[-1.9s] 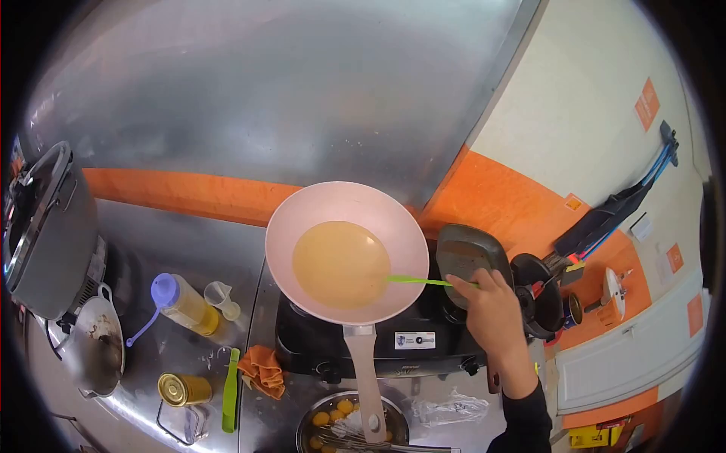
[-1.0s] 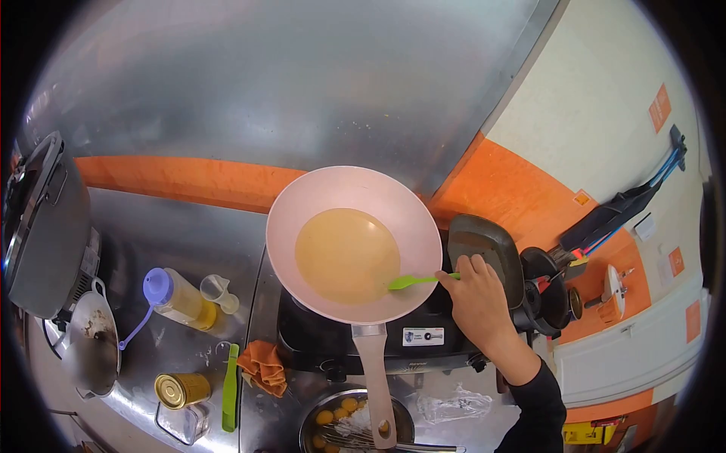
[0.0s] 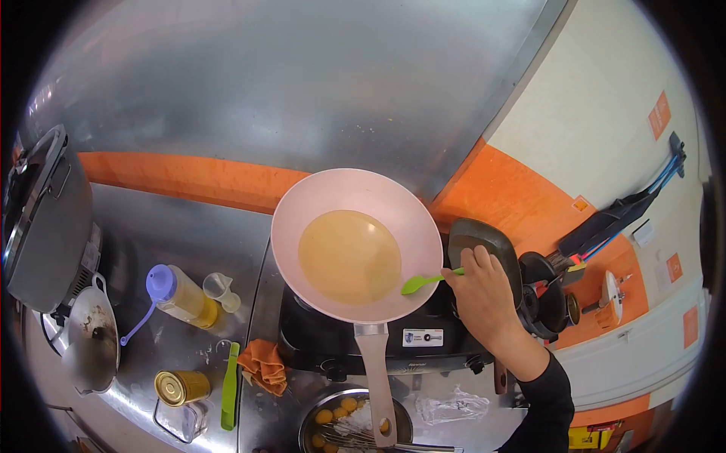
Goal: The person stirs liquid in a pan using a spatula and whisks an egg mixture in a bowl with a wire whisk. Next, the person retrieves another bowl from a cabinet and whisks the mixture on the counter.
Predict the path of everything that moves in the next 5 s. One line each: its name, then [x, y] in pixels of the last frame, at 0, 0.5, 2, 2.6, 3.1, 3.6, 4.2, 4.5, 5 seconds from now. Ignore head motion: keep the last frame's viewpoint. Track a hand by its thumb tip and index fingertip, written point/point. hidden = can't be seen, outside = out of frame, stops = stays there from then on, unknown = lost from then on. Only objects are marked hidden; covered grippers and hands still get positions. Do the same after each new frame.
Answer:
green silicone spatula: [438, 277] [470, 271] hidden hidden [478, 337] [452, 341] [487, 371] [444, 411] [381, 262]
right hand: [460, 284]/[455, 274] [494, 285]/[488, 264] unknown

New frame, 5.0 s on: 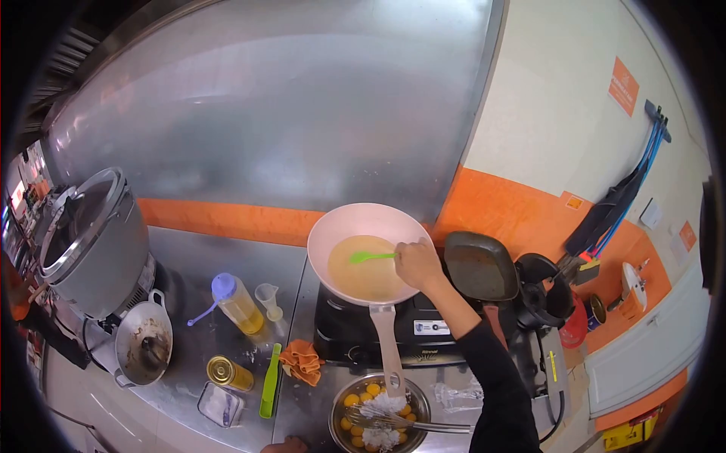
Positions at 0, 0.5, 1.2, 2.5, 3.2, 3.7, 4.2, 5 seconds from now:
green silicone spatula: [382, 256] [364, 247] [354, 244] [362, 242] [473, 378] [472, 369] [472, 367] [464, 339]
left hand: [307, 448]/outside [307, 451]/outside [306, 452]/outside [309, 450]/outside [307, 449]/outside [306, 449]/[302, 449] [304, 449]/[301, 446] outside/[389, 451]
right hand: [403, 257]/[404, 259] [381, 247]/[381, 246] [370, 244]/[371, 243] [400, 255]/[401, 253] [482, 404]/[484, 383] [483, 396]/[475, 390] [487, 397]/[486, 377] [473, 363]/[464, 371]

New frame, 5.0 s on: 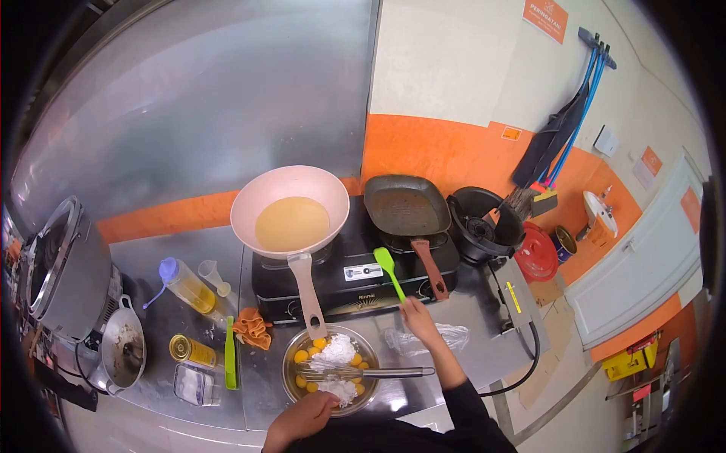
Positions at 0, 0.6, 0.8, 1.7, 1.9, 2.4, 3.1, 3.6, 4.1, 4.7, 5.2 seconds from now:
green silicone spatula: [392, 276] [363, 265] stops
metal wire whisk: [365, 373] [360, 373] [356, 379] [365, 385] [366, 384] [361, 385] [377, 375] [390, 379] [366, 365] [361, 379] [370, 379]
left hand: [331, 407]/[334, 400] [283, 400]/[280, 392] [286, 395]/[283, 387] [277, 413]/[274, 405] [276, 419]/[273, 411] [281, 431]/[276, 422] [294, 420]/[289, 410] [289, 423]/[294, 414] stops
right hand: [407, 300]/[401, 310] [375, 381]/[383, 357] [374, 393]/[369, 374] [384, 419]/[385, 404] [386, 425]/[390, 408] [375, 417]/[380, 404] [406, 409]/[407, 394] [408, 405]/[412, 390] [368, 390]/[374, 375] [364, 400]/[372, 385] [389, 413]/[393, 400]

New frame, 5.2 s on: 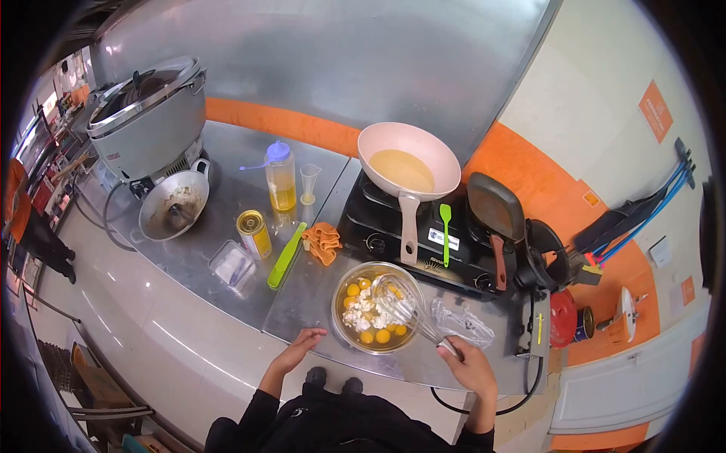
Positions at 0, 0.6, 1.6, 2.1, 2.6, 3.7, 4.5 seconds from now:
metal wire whisk: [422, 324] [390, 343] [398, 329] [404, 324] [405, 330] [408, 328] [413, 324]
left hand: [317, 338]/[325, 334] [325, 328]/[331, 327] [335, 327]/[333, 320] [336, 327]/[334, 320] [293, 376]/[286, 383] [333, 319]/[331, 311] [335, 320]/[331, 311]
right hand: [440, 351]/[444, 344] [395, 353]/[411, 354] [400, 334]/[414, 343] [406, 333]/[419, 342] [409, 336]/[421, 344] stops

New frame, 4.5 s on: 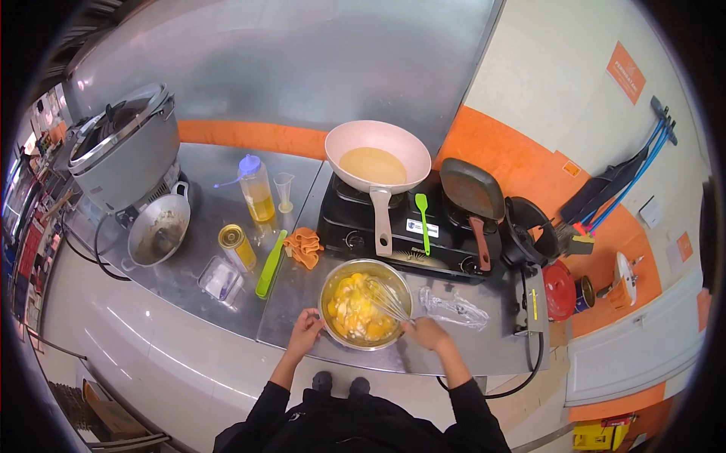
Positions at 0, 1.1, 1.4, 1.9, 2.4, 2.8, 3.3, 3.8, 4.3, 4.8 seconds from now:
metal wire whisk: [400, 315] [395, 323] [401, 323] [404, 312] [399, 318] [415, 320] [428, 308] [423, 315] [413, 328] [399, 321]
right hand: [401, 326]/[415, 335] [401, 329]/[418, 344] [402, 329]/[421, 342] [405, 323]/[423, 338] [404, 330]/[421, 340] [415, 331]/[429, 327] [429, 316]/[434, 309] [424, 320]/[426, 316] [418, 331]/[418, 326] [398, 334]/[407, 328]

